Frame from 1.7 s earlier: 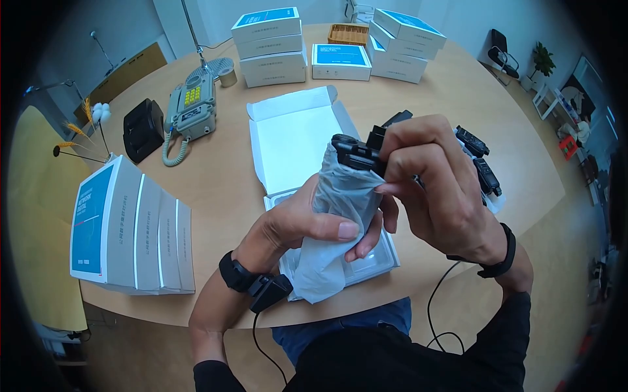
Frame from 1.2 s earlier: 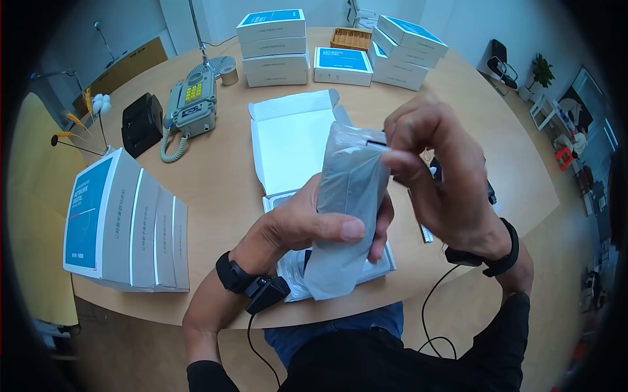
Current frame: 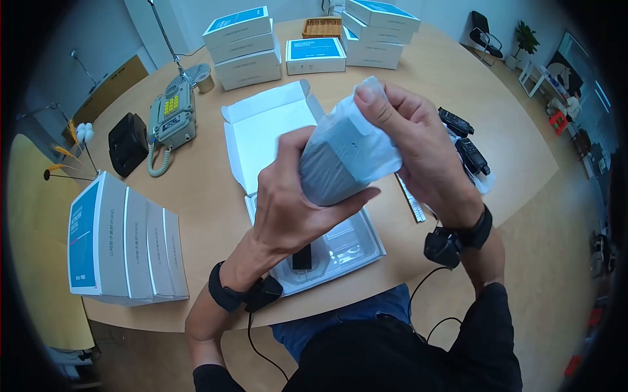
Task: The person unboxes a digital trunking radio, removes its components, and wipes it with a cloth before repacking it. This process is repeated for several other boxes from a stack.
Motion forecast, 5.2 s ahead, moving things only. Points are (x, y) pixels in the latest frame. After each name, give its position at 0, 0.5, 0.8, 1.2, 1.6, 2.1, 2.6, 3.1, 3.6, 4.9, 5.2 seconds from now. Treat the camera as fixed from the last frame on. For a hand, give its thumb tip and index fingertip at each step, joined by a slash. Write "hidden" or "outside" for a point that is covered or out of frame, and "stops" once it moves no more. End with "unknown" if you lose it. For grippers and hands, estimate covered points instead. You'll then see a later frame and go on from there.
black handheld radio: (341, 157) (342, 159) (342, 172) (345, 233) (349, 241) (351, 238) (351, 238) (351, 238) hidden hidden hidden
translucent white protective sleeve: (346, 149) (343, 158) (342, 170) (345, 233) (349, 241) (351, 238) (351, 238) (351, 238) hidden hidden hidden
blue and white cardboard box: (294, 186) (294, 186) (294, 186) (294, 186) (294, 186) (294, 186) (311, 208) (312, 215) (322, 252) (299, 210) (307, 216)
left hand: (364, 186)/(323, 124) (375, 198)/(338, 136) (356, 203)/(322, 145) (350, 291)/(338, 238) (343, 284)/(336, 239) (221, 181)/(211, 171) (250, 185)/(252, 188) (254, 229)/(248, 235) (267, 270)/(263, 214) (238, 215)/(221, 187) (219, 211)/(213, 202)
right hand: (366, 88)/(341, 104) (373, 119)/(359, 112) (331, 144)/(334, 132) (330, 207)/(327, 195) (340, 227)/(329, 201) (364, 315)/(359, 310) (349, 171)/(340, 149) (368, 197)/(358, 175) (379, 209)/(349, 183) (363, 194)/(350, 134) (378, 167)/(383, 156)

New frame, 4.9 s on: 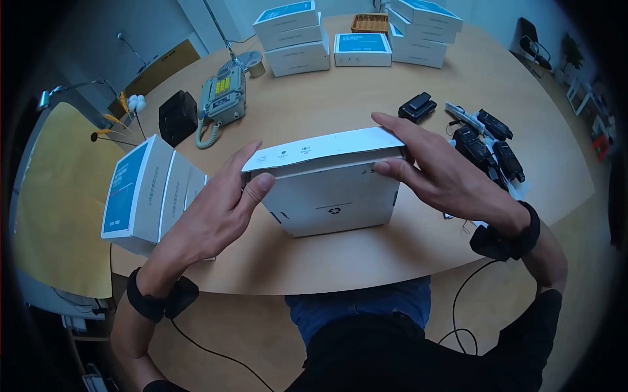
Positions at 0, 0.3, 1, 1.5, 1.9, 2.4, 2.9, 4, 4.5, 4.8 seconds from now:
blue and white cardboard box: (329, 184) (331, 189) (335, 190) (321, 206) (313, 119) (303, 97) (307, 92) stops
blue and white cardboard box: (132, 191) (132, 191) (132, 191) (132, 191) (132, 191) (132, 191) (135, 196) (367, 211) (372, 218) (345, 187)
left hand: (270, 177)/(259, 156) (252, 169)/(249, 164) (288, 248)/(279, 159) (332, 271)/(350, 221) (319, 160)/(332, 122) (311, 131)/(321, 94) (110, 182)/(99, 179) (361, 262)/(370, 240) (340, 229)/(361, 212) (322, 98)/(338, 42)
right hand: (384, 170)/(379, 116) (399, 146)/(407, 139) (397, 196)/(393, 136) (383, 251)/(367, 227) (389, 249)/(392, 226) (390, 248)/(390, 231) (393, 250)/(391, 231) (406, 266)/(436, 218) (404, 294)/(418, 262) (384, 277)/(394, 253)

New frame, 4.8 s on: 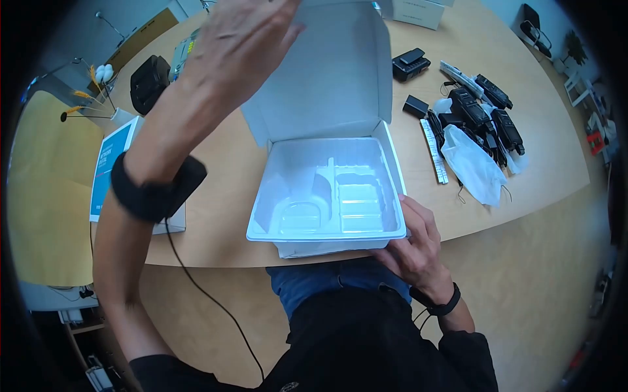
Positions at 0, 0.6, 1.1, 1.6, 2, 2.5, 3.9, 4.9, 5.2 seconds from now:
blue and white cardboard box: (324, 142) (335, 134) stops
white moulded plastic tray: (327, 191) (337, 186) (349, 177) (350, 182) stops
coiled black USB cable: (435, 127) (435, 127) (435, 127) (436, 124) (489, 104) (441, 162) (432, 102) (347, 82) (326, 149)
long narrow white printed packet: (434, 151) (434, 151) (435, 147) (432, 141) (511, 126) (445, 173) (460, 129) (330, 135) hidden
black wrist strap: hidden hidden hidden hidden (451, 146) (443, 136) (392, 136) (327, 158) (327, 158)
left hand: (297, 39)/outside (322, 253)/(328, 205) (356, 213)/(363, 163) (356, 213)/(363, 163) (356, 215)/(366, 165) (352, 209)/(361, 155) (370, 136)/(381, 124) (289, 164)/(302, 145) (312, 156)/(328, 130)
right hand: (369, 247)/(380, 220) (368, 236)/(377, 220) (436, 187)/(444, 179) (449, 149)/(448, 135) (492, 124)/(485, 121) (460, 177)/(467, 169) (450, 111)/(421, 108) (346, 103)/(347, 85) (370, 110)/(368, 94)

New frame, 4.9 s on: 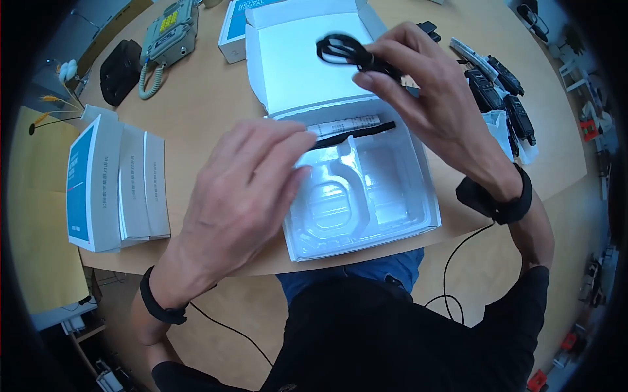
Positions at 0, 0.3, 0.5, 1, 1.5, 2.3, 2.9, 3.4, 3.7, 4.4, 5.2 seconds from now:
coiled black USB cable: (355, 54) (335, 129) stops
black USB power adapter: (413, 101) (413, 101) (413, 101) (356, 179) (308, 210) (326, 204) stops
translucent white protective sleeve: (496, 129) (496, 129) (496, 129) (496, 129) (496, 129) (485, 136) (373, 220) outside outside outside (389, 17)
black handheld radio: (427, 32) (427, 32) (427, 32) (427, 32) (427, 32) (427, 32) (427, 32) (427, 32) (427, 32) (480, 64) (451, 54)
left hand: (290, 163)/(309, 140) (323, 153)/(347, 121) (329, 176)/(338, 143) (320, 259)/(291, 167) (325, 260)/(331, 221) (329, 207)/(322, 178) (293, 180)/(305, 174) outside outside outside outside
right hand: (364, 82)/(364, 59) (392, 92)/(389, 72) (426, 87)/(431, 75) (354, 185)/(348, 148) (466, 204)/(479, 180) (505, 184)/(514, 178) (418, 275)/(415, 276) (482, 153)/(486, 138) (448, 38)/(421, 14) (484, 48)/(457, 46) (439, 80)/(456, 28)

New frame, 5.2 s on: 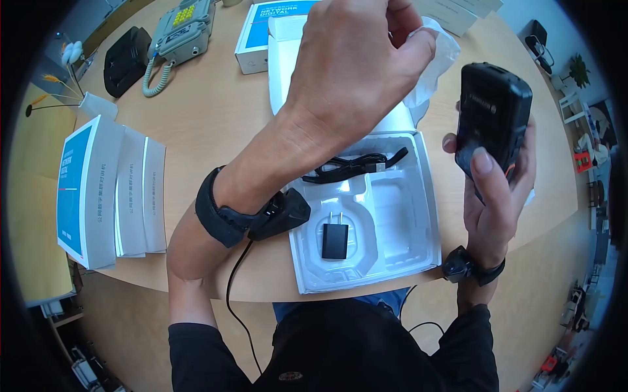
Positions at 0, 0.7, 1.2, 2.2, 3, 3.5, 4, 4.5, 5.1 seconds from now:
translucent white protective sleeve: (432, 64) (442, 44) (435, 43) (450, 45) (473, 44) (476, 39) (478, 41) (468, 36) (478, 54)
black handheld radio: (491, 122) (505, 113) (486, 108) (477, 120) (476, 119) (487, 115) (488, 110) (483, 105) (477, 109)
left hand: (433, 33)/(409, 29) (443, 57)/(420, 42) (446, 51)/(435, 47) (435, 60)/(433, 50) (445, 57)/(461, 53) (442, 53)/(472, 50) (434, 65)/(484, 58) (437, 73)/(463, 42) (467, 86)/(480, 44)
right hand: (477, 151)/(494, 90) (483, 156)/(519, 70) (458, 133)/(493, 73) (452, 141)/(504, 57) (447, 140)/(498, 64) (457, 133)/(498, 68) (460, 129)/(490, 74) (449, 124)/(507, 67) (453, 130)/(501, 70)

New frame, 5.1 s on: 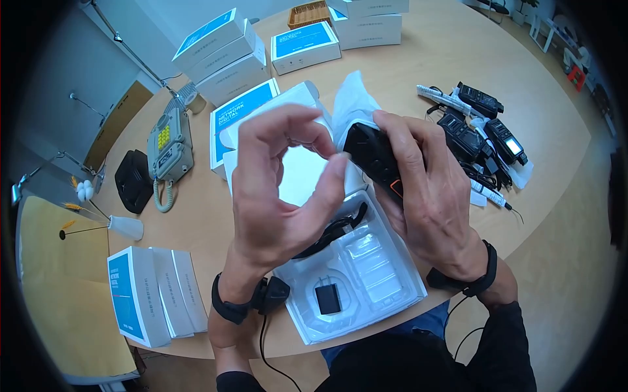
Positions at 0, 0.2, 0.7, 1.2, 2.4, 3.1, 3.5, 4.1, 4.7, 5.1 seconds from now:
translucent white protective sleeve: (352, 108) (355, 102) (355, 105) (352, 103) (304, 220) (255, 242) (256, 253) (237, 278) (320, 168) (318, 245)
black handheld radio: (378, 162) (376, 162) (379, 170) (371, 171) (295, 182) (267, 187) (261, 183) (235, 222) (305, 199) (325, 248)
left hand: (343, 159)/(321, 121) (350, 167)/(329, 128) (344, 160)/(333, 149) (316, 166)/(321, 157) (354, 223)/(325, 162) (314, 278)/(323, 185) (313, 261)/(325, 203) (247, 319)/(322, 218) (330, 244)/(283, 151) (362, 297)/(311, 164)
right hand: (383, 179)/(379, 110) (384, 176)/(378, 114) (372, 185)/(391, 131) (373, 182)/(385, 127) (262, 127)/(281, 95) (276, 245)/(272, 233) (223, 206)/(235, 168) (260, 250)/(243, 186) (130, 300)/outside (306, 172)/(296, 169)

